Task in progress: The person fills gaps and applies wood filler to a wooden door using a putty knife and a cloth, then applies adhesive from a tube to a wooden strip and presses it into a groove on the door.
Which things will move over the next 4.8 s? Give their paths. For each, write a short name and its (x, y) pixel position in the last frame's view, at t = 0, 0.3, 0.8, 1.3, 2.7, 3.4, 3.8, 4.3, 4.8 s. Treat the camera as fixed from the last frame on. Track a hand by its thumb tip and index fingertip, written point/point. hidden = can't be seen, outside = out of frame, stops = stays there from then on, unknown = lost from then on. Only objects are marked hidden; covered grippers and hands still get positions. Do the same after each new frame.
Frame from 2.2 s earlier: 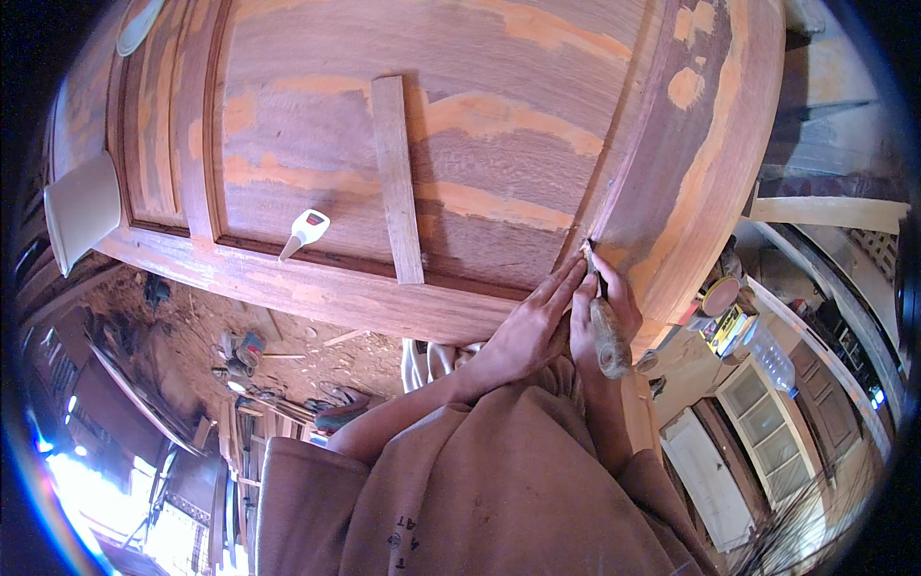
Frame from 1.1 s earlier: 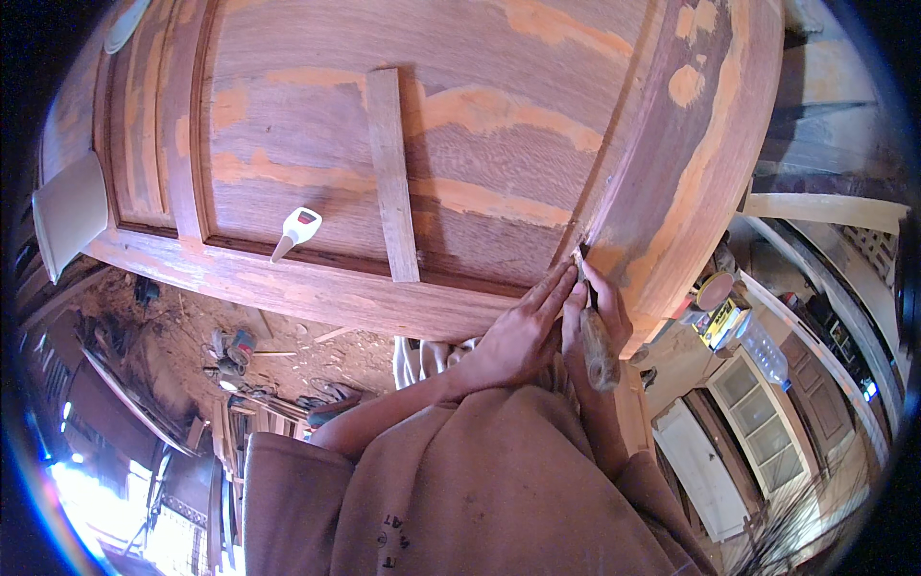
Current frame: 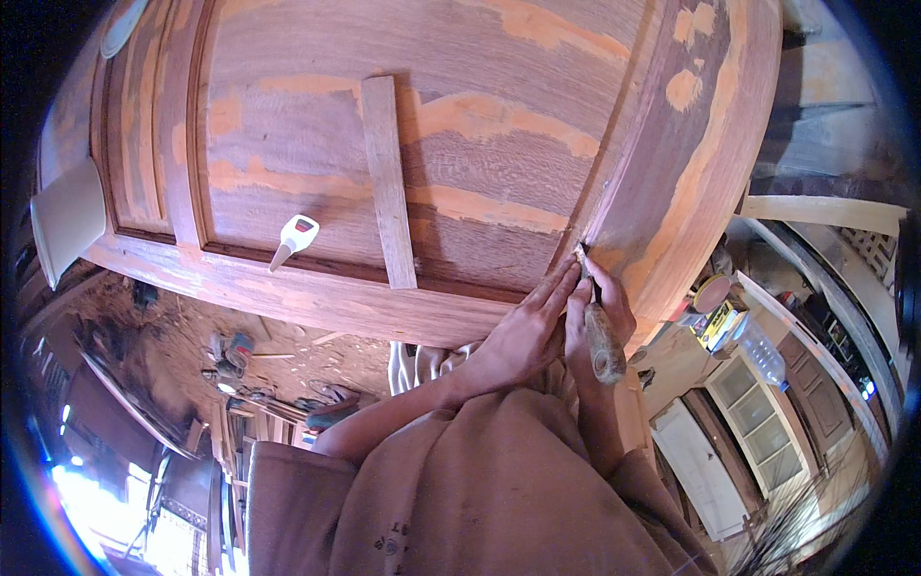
right hand: (585, 282)/(593, 258) (582, 280)/(590, 256) (586, 278)/(594, 253) (579, 287)/(587, 263) (576, 298)/(587, 273) (582, 289)/(589, 266) (581, 287)/(588, 264) stops

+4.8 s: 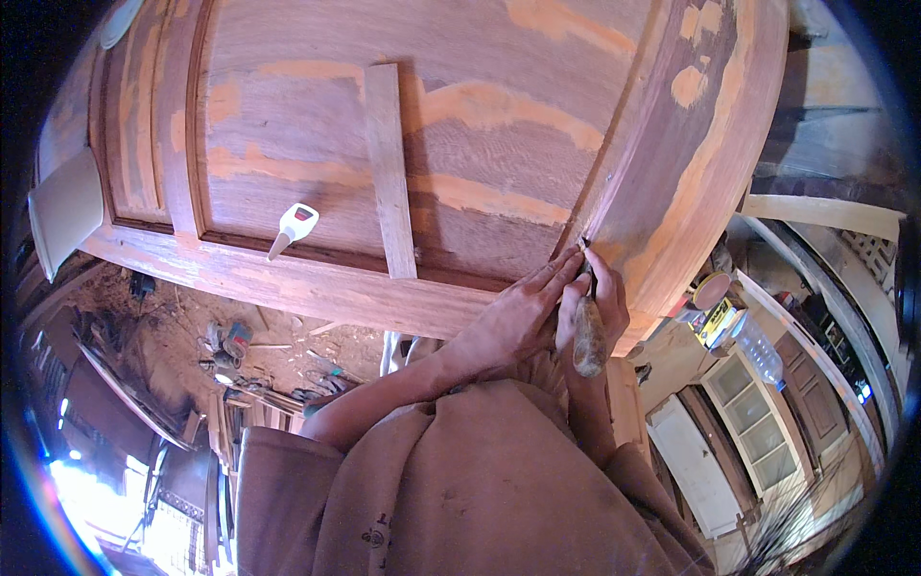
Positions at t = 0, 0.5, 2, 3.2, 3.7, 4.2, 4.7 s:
putty knife with worn handle: (589, 310) (593, 316) (612, 346) (565, 384) (480, 409) (405, 407) (477, 360)
left hand: (564, 317)/(584, 263) (561, 317)/(579, 263) (498, 349)/(505, 315) (492, 369)/(503, 360) (408, 371)/(414, 366) (380, 425)/(377, 422) (351, 389)/(348, 367)
right hand: (574, 279)/(590, 251) (574, 281)/(587, 252) (603, 327)/(599, 312) (545, 366)/(542, 358) (492, 438)/(487, 407) (405, 423)/(410, 402) (464, 379)/(475, 361)

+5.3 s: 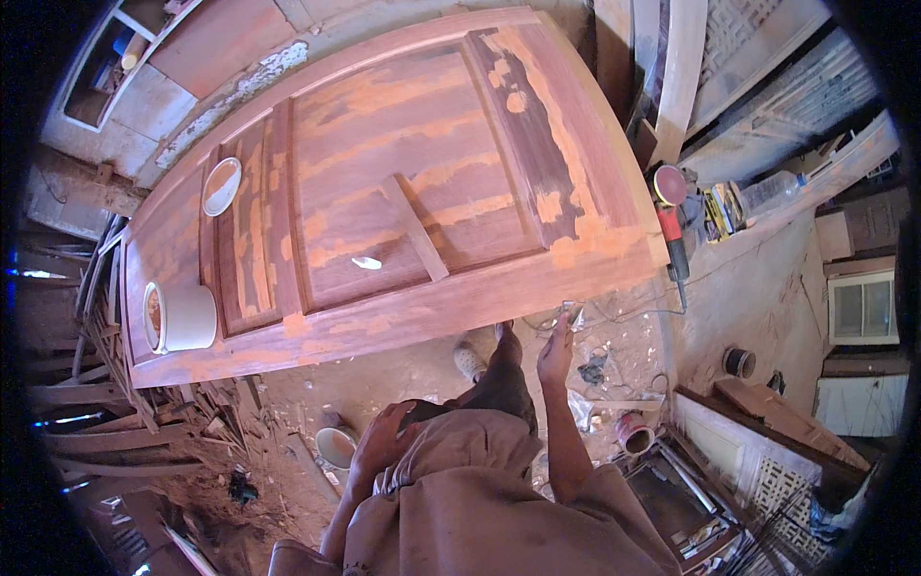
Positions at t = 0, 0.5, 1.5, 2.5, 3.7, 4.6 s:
putty knife with worn handle: (570, 318) (580, 396) (551, 326) (596, 207) (554, 153) (559, 163)
left hand: (418, 427)/(412, 404) (446, 417)/(440, 395) (437, 407)/(432, 392) (563, 234)/(581, 240) (545, 272)/(557, 274) (543, 276)/(556, 280)
right hand: (553, 339)/(568, 314) (575, 386)/(582, 377) (550, 333)/(555, 305) (568, 219)/(568, 222) (543, 180)/(557, 190) (541, 189)/(557, 204)

